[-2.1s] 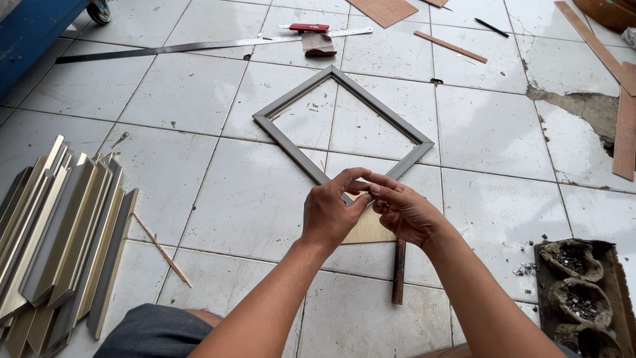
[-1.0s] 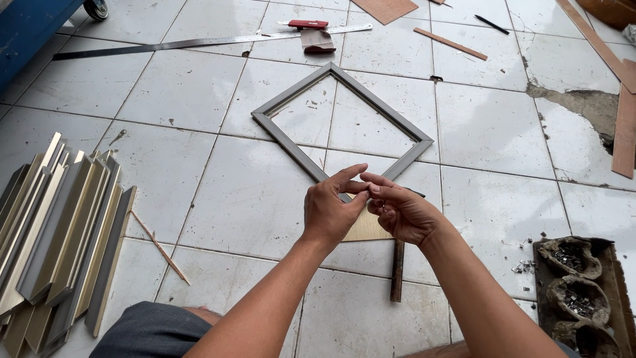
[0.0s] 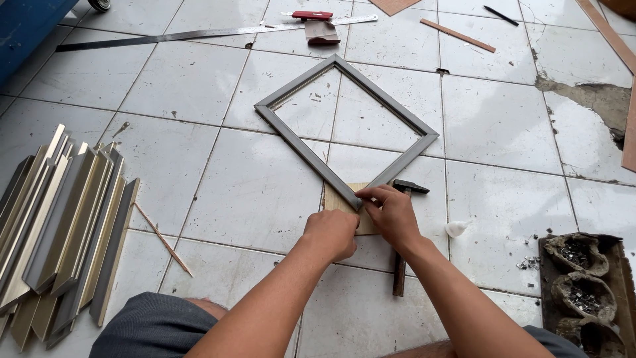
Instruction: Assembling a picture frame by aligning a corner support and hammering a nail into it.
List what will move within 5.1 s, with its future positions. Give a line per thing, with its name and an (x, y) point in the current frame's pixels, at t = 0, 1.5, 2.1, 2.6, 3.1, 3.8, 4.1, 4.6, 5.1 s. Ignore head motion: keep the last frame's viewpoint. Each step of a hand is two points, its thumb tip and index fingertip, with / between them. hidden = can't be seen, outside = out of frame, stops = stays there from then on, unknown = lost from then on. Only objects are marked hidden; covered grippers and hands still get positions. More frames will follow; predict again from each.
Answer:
wooden-handled hammer: (400, 261) (400, 261) (400, 261) (400, 261) (400, 261) (400, 246) (376, 247) (357, 247) (362, 239)
left hand: (348, 243)/(348, 234) (341, 248)/(348, 216) (339, 242)/(350, 216) (341, 241)/(350, 215) (342, 242)/(349, 215) (334, 241)/(348, 214) stops
right hand: (366, 202)/(357, 192) (378, 221)/(378, 205) (359, 207)/(356, 201) (359, 207)/(354, 202) (358, 208)/(352, 203) (392, 240)/(410, 224) (380, 253)/(388, 230) (374, 251)/(366, 217) (373, 242)/(380, 207)

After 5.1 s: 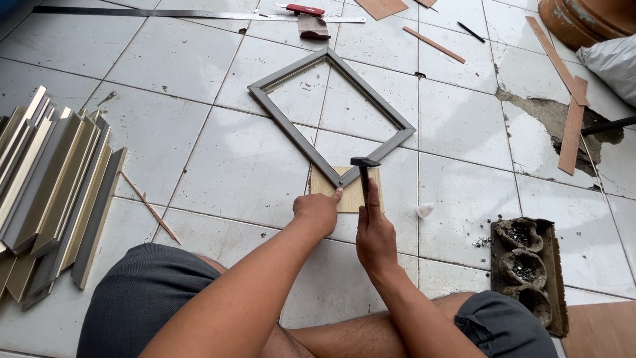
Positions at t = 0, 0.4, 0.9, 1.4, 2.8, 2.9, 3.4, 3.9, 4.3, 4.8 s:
gray picture frame: (331, 113) (331, 113) (331, 113) (330, 117) (373, 104) (372, 102) (358, 91) (345, 117) (357, 121) (366, 120)
wooden-handled hammer: (366, 189) (351, 197) (382, 214) (389, 216) stops
left hand: (322, 212)/(338, 193) (322, 212)/(337, 195) (328, 213)/(338, 193) (334, 175)/(324, 172) (297, 120)/(311, 131) (296, 117)/(310, 128) (271, 125)/(292, 131) (334, 148)/(328, 147) (339, 148)/(331, 150) (358, 217)/(352, 197)
right hand: (363, 210)/(371, 180) (356, 219)/(354, 192) (382, 216)/(389, 201) (339, 194)/(341, 168) (479, 162)/(455, 160) (463, 153)/(448, 161) (418, 153)/(407, 166) (372, 163)/(361, 189) (373, 168)/(367, 175) (386, 162)/(375, 172)

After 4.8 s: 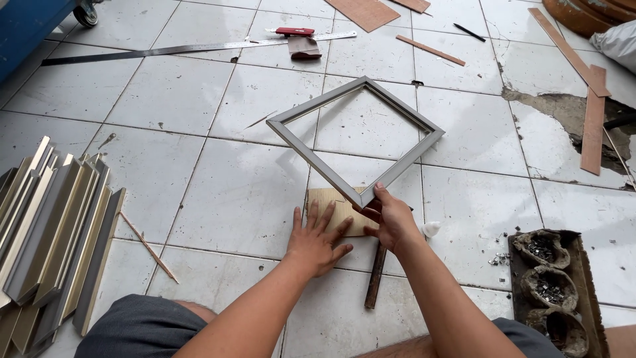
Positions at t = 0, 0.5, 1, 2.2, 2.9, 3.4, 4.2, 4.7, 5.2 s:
left hand: (353, 245)/(347, 221) (336, 232)/(324, 204) (320, 198)/(318, 189) (335, 206)/(339, 207) (327, 186)/(323, 190) (323, 183)/(319, 189) (326, 212)/(326, 214) (324, 230)/(338, 213) (321, 232)/(335, 215)
right hand: (379, 183)/(370, 193) (374, 188)/(367, 196) (353, 190)/(349, 206) (357, 201)/(365, 196) (351, 203)/(349, 206) (346, 211)/(342, 220) (327, 254)/(332, 252) (353, 201)/(351, 198) (345, 205)/(341, 202)

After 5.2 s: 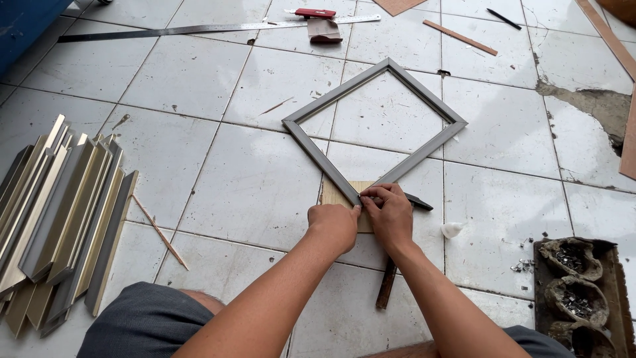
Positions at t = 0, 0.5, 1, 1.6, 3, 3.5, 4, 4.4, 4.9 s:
wooden-handled hammer: (393, 262) (393, 262) (391, 264) (365, 247) (362, 224) (361, 224) (404, 254) (409, 266) (409, 266)
left hand: (339, 225)/(354, 208) (338, 226)/(353, 209) (347, 231)/(353, 211) (338, 231)/(353, 208) (333, 232)/(354, 212) (333, 232)/(353, 210) (338, 237)/(352, 213) (349, 237)/(355, 211) (350, 237)/(353, 211)
right hand: (366, 199)/(362, 195) (365, 199)/(362, 194) (388, 245)/(409, 218) (383, 244)/(388, 209) (370, 234)/(369, 201) (367, 237)/(365, 203) (392, 238)/(411, 226) (552, 229)/(546, 226) (525, 256)/(522, 251)

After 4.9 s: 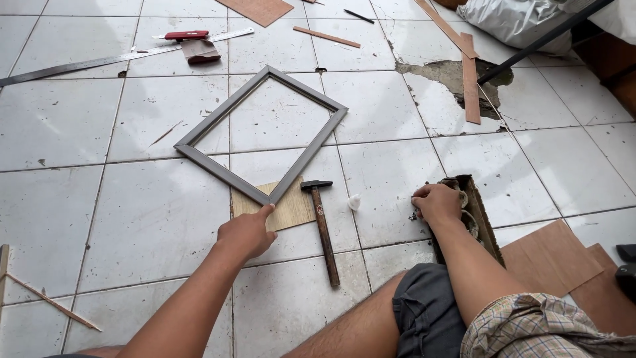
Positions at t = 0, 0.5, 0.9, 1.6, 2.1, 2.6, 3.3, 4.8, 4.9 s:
wooden-handled hammer: (324, 231) (324, 231) (324, 231) (324, 231) (324, 231) (324, 231) (270, 222) (245, 225) (242, 226)
tiny metal nail: hidden (385, 153) (276, 175) (270, 196) (267, 198) (266, 200) (266, 200) hidden hidden
left hand: (270, 233)/(268, 209) (272, 234)/(269, 211) (272, 232)/(271, 207) (273, 233)/(271, 208) (273, 234)/(269, 209) (267, 238)/(268, 210) (256, 239)/(269, 210) stops
right hand: (418, 202)/(416, 199) (388, 156)/(393, 153) (276, 180)/(273, 173) (273, 195)/(260, 174) (270, 197)/(261, 171) (295, 208)/(292, 182) (289, 232)/(287, 204) (284, 232)/(276, 201) (281, 231)/(276, 200)

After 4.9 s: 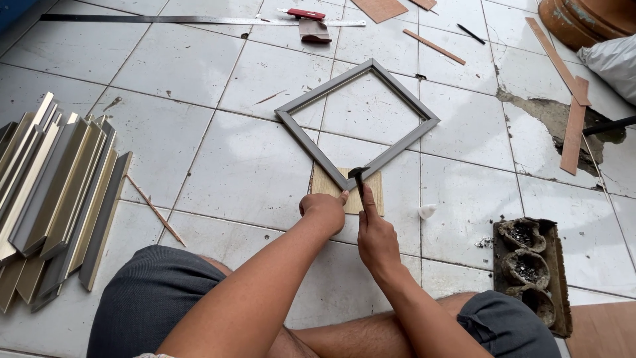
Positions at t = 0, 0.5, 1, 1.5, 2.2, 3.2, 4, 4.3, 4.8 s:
gray picture frame: (358, 120) (358, 120) (362, 118) (357, 131) (375, 119) (380, 109) (311, 87) (317, 89) (342, 110)
wooden-handled hammer: (363, 194) (391, 227) (426, 201) stops
left hand: (327, 217)/(344, 197) (342, 216)/(346, 195) (343, 202)/(348, 179) (341, 204)/(343, 187) (366, 156)/(341, 168) (390, 161)/(390, 140) (323, 106)/(324, 91) (328, 109)/(330, 94) (351, 148)/(344, 150)
right hand: (362, 215)/(364, 186) (384, 221)/(399, 206) (372, 209)/(377, 208) (359, 211)/(364, 208) (393, 165)/(376, 180) (432, 147)/(413, 140) (414, 151)/(407, 152) (412, 155)/(399, 160) (392, 158)/(374, 172)

